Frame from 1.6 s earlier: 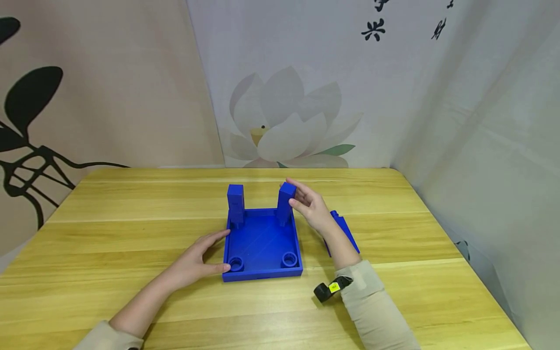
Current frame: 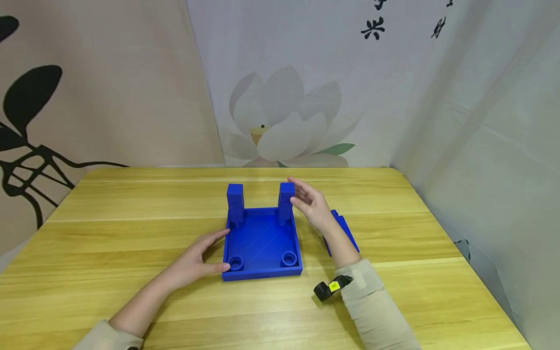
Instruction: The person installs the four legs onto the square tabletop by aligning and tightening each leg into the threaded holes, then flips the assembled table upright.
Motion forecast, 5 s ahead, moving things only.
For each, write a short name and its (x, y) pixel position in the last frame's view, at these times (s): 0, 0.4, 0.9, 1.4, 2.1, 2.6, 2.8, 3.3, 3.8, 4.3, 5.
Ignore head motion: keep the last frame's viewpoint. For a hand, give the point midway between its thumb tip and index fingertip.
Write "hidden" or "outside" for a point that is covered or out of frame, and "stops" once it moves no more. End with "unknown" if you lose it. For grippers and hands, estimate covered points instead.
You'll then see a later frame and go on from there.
right hand: (285, 188) (285, 189) (284, 190) (284, 190) (287, 195) (288, 214) (287, 223) (288, 239) (289, 252) (290, 251) (292, 243)

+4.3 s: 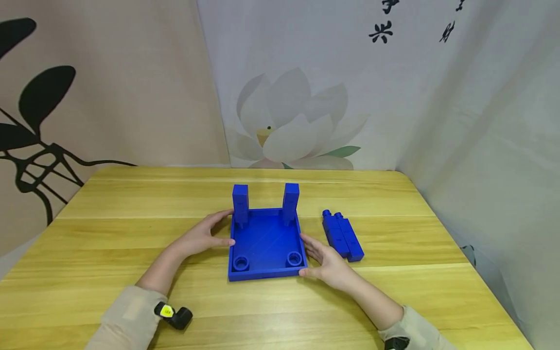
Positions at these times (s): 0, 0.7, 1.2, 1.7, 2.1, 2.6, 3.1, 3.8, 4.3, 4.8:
blue table leg: (291, 203) (284, 196) (278, 193) (272, 191) (269, 191) (264, 192) (257, 192) (249, 195) (244, 198) (243, 199)
left hand: (230, 225) (229, 225) (228, 227) (225, 229) (224, 232) (222, 235) (220, 242) (224, 249) (224, 252) (227, 246)
right hand: (294, 252) (297, 244) (297, 239) (298, 239) (299, 239) (292, 237) (290, 235) (293, 225) (293, 221) (291, 219)

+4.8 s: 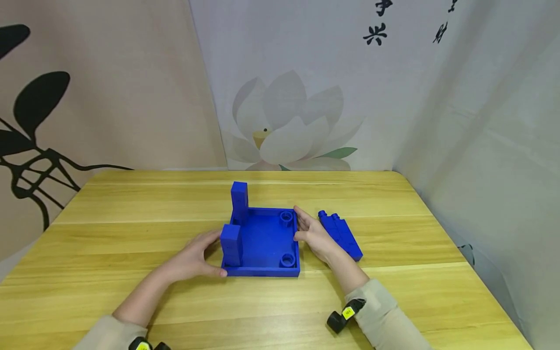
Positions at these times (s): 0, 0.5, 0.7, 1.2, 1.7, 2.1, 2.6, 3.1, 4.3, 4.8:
right hand: (289, 221) (289, 219) (289, 218) (290, 215) (310, 213) (331, 220) (341, 233) (346, 243) (347, 248) (359, 242)

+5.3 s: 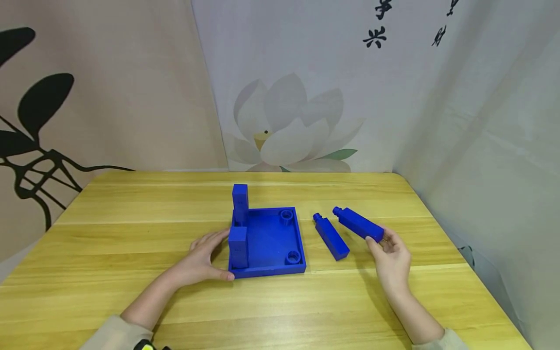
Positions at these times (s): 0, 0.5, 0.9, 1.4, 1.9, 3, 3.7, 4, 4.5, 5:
blue table leg: (360, 225) (365, 222) (351, 209) (337, 196) (321, 187) (297, 184) (293, 194) (292, 194) (290, 198) (289, 200)
right hand: (366, 232) (372, 221) (360, 206) (342, 190) (323, 178) (294, 168) (288, 178) (287, 178) (284, 183) (284, 185)

